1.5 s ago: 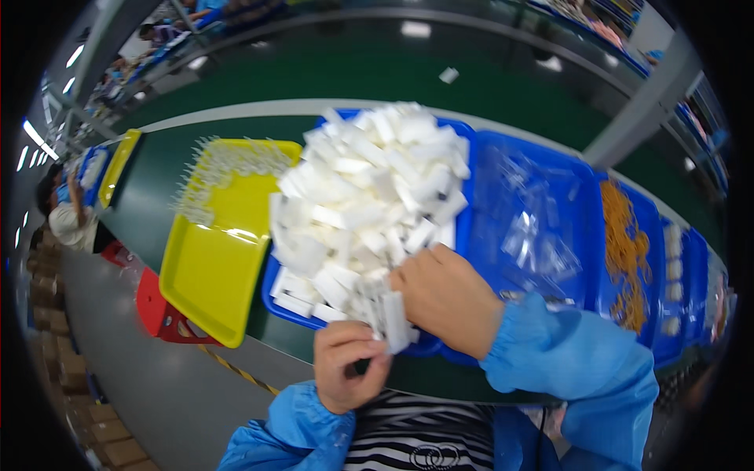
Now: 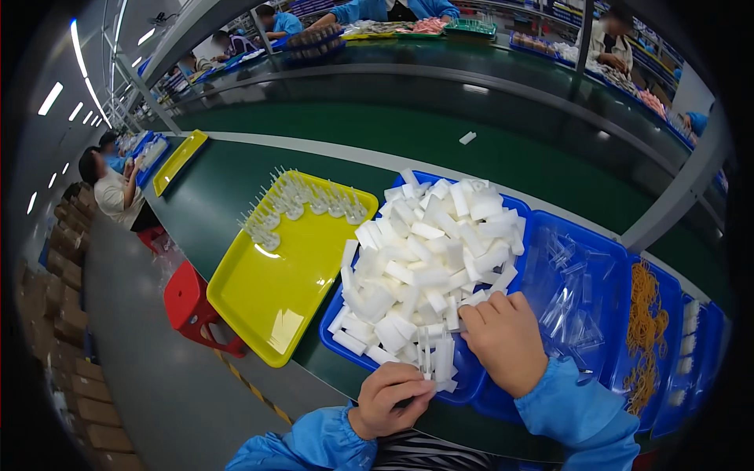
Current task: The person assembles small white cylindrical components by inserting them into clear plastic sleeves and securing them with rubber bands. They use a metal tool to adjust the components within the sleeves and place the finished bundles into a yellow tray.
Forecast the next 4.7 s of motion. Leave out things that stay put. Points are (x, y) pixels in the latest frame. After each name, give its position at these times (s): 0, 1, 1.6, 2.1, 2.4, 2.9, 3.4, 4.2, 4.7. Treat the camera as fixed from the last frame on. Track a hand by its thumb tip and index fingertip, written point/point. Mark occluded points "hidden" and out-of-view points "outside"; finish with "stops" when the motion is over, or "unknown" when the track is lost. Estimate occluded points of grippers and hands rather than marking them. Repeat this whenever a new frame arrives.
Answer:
white pronged holder with foam wedges: (437, 360) (468, 378) (475, 380) (459, 390) (434, 362) (427, 357) (416, 342) (506, 383) (507, 391)
white foam wedge: hidden (508, 339) (504, 365) (473, 387) hidden hidden hidden hidden hidden
white foam wedge: hidden hidden (469, 331) (469, 331) (469, 331) (462, 339) (485, 328) (521, 381) (522, 384)
left hand: (433, 390)/(430, 381) (449, 403)/(463, 405) (453, 406)/(479, 403) (451, 401)/(446, 389) (430, 391)/(426, 378) (424, 388)/(418, 376) (392, 371)/(379, 343) (474, 420)/(502, 404) (485, 421)/(496, 401)
right hand: (473, 331)/(473, 324) (507, 346)/(510, 320) (513, 358)/(513, 343) (481, 389)/(481, 367) (480, 340)/(471, 323) (474, 343)/(472, 332) (491, 339)/(483, 319) (540, 366)/(534, 355) (529, 381)/(533, 359)

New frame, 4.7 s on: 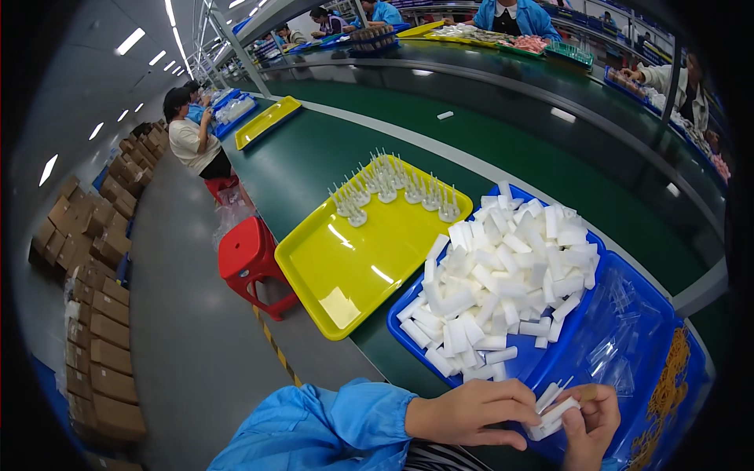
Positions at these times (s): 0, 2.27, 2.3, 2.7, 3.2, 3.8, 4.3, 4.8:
white pronged holder with foam wedges: (549, 414) (523, 414) (523, 414) (528, 416) (549, 418) (552, 411) (555, 413) (545, 398)
white foam wedge: (560, 412) (564, 383) (562, 385) (532, 414) hidden hidden hidden hidden
left hand: (519, 439)/(537, 421) (489, 432)/(516, 430) (489, 432)/(515, 431) (494, 431)/(514, 428) (534, 420)/(543, 394) (541, 420)/(553, 403) (547, 429)/(561, 404) (537, 410)/(550, 392)
right hand: (567, 411)/(576, 391) (565, 386)/(568, 371) (562, 388)/(566, 373) (518, 431)/(534, 407) (550, 414)/(565, 388) (536, 444)/(577, 406) (542, 436)/(572, 407) (603, 412)/(624, 392)

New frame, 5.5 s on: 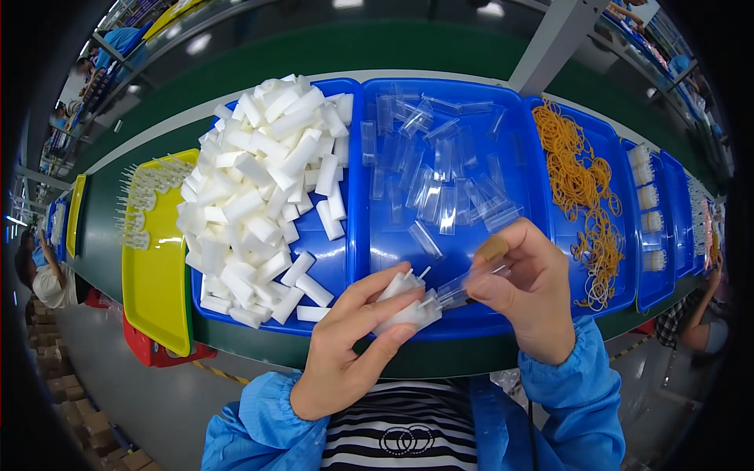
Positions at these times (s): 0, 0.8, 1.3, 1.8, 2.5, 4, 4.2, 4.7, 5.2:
white pronged holder with foam wedges: (409, 305) (414, 305) (436, 302) (428, 303) (422, 308) (406, 292) (413, 293) (410, 298) (421, 297)
clear plastic sleeve: (464, 286) (457, 300) (474, 286) (443, 310) hidden hidden hidden hidden hidden
clear plastic sleeve: (503, 218) (503, 218) hidden hidden (512, 217) (452, 290) (461, 293) (428, 311) (433, 302)
left hand: (408, 328)/(417, 292) (412, 321)/(426, 295) (424, 331)/(436, 294) (419, 347)/(398, 306) (410, 341)/(413, 305) (408, 319)/(413, 287) (397, 332)/(382, 310) (402, 335)/(386, 296) (417, 334)/(405, 292)
right hand: (468, 285)/(479, 256) (432, 306)/(457, 277) (473, 276)/(499, 248) (434, 327)/(456, 285) (519, 241)/(513, 220) (444, 301)/(468, 261) (456, 305)/(479, 265) (425, 327)/(439, 285) (438, 321)/(446, 280)

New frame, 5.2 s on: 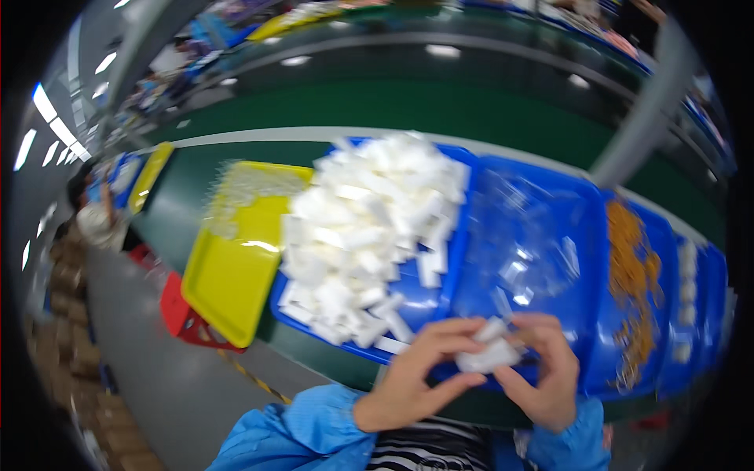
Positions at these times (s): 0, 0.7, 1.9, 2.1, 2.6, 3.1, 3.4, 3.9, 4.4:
clear plastic sleeve: hidden hidden (533, 314) (529, 323) (526, 349) (524, 350) (521, 359) (529, 345) (507, 365)
left hand: (474, 380)/(478, 342) (481, 382)/(494, 348) (475, 365)/(483, 337) (470, 368)/(480, 341) (475, 364)/(481, 340) (479, 361)/(486, 342) (482, 362)/(491, 341) (481, 371)/(497, 341) (473, 389)/(465, 349)
right hand: (495, 373)/(512, 340) (506, 367)/(516, 352) (533, 329)/(551, 287) (529, 343)/(545, 296) (518, 356)/(543, 327) (520, 360)/(544, 333) (515, 364)/(542, 341) (527, 351)/(547, 323) (505, 378)/(529, 338)

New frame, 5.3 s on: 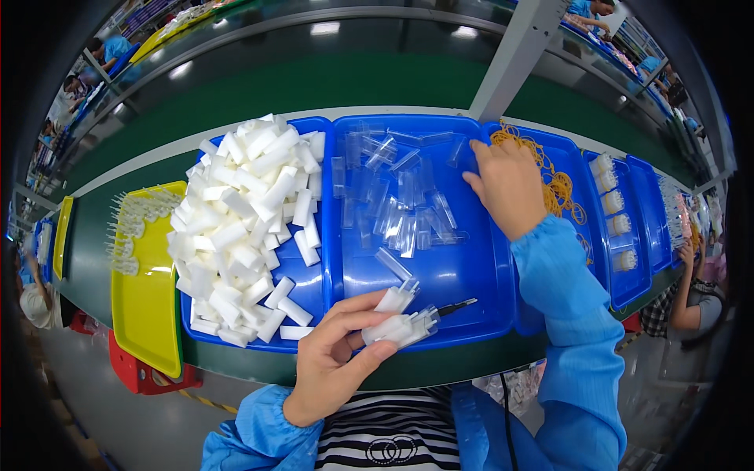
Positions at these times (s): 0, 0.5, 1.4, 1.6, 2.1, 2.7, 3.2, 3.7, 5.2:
white pronged holder with foam wedges: (397, 321) (379, 313) (383, 320) (388, 322) (376, 296) (397, 313) (404, 322) (387, 314) (388, 311)
clear plastic sleeve: hidden (444, 268) (425, 320) (429, 326) (405, 285) (406, 310) hidden hidden hidden
clear plastic sleeve: hidden hidden hidden hidden hidden hidden (434, 225) (437, 234) (412, 309)
left hand: (392, 348)/(390, 314) (374, 340)/(374, 311) (385, 337)/(383, 316) (391, 339)/(390, 321) (385, 334)/(374, 284) (392, 342)/(376, 292) (399, 350)/(399, 311) (377, 340)/(375, 313) (392, 337)/(389, 302)
right hand: (477, 169)/(476, 152) (432, 284)/(452, 228) (411, 333)/(434, 294) (411, 335)/(432, 301) (404, 318)/(424, 247) (400, 342)/(406, 269) (398, 352)/(404, 304) (455, 252)/(454, 227) (409, 320)/(418, 280)

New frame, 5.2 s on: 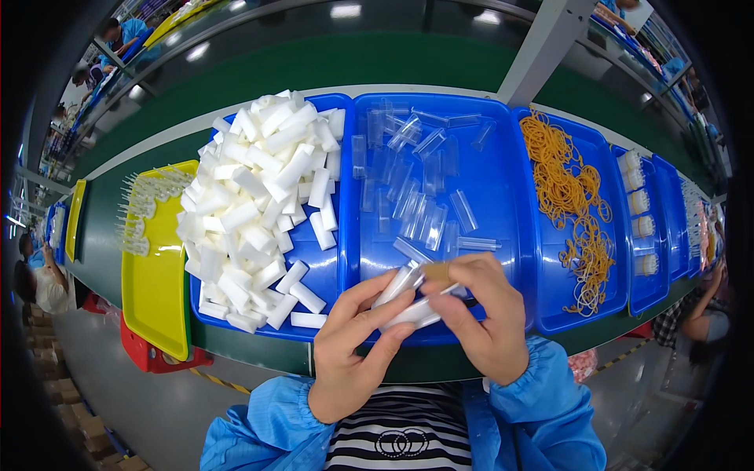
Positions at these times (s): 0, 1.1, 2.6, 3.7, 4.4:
white pronged holder with foam wedges: (406, 301) (413, 308) (374, 311) (427, 327) (421, 321)
clear plastic sleeve: (434, 301) (413, 306) hidden hidden hidden
orange rubber band: hidden hidden (572, 218) (438, 319) hidden
left hand: (409, 329)/(409, 291) (410, 325)/(398, 267) (433, 336)/(405, 304) (451, 350)/(438, 326) (449, 337)/(428, 270)
right hand: (429, 312)/(441, 270) (423, 337)/(428, 274) (579, 228)/(584, 222) (434, 362)/(423, 285) (420, 380)/(439, 254)

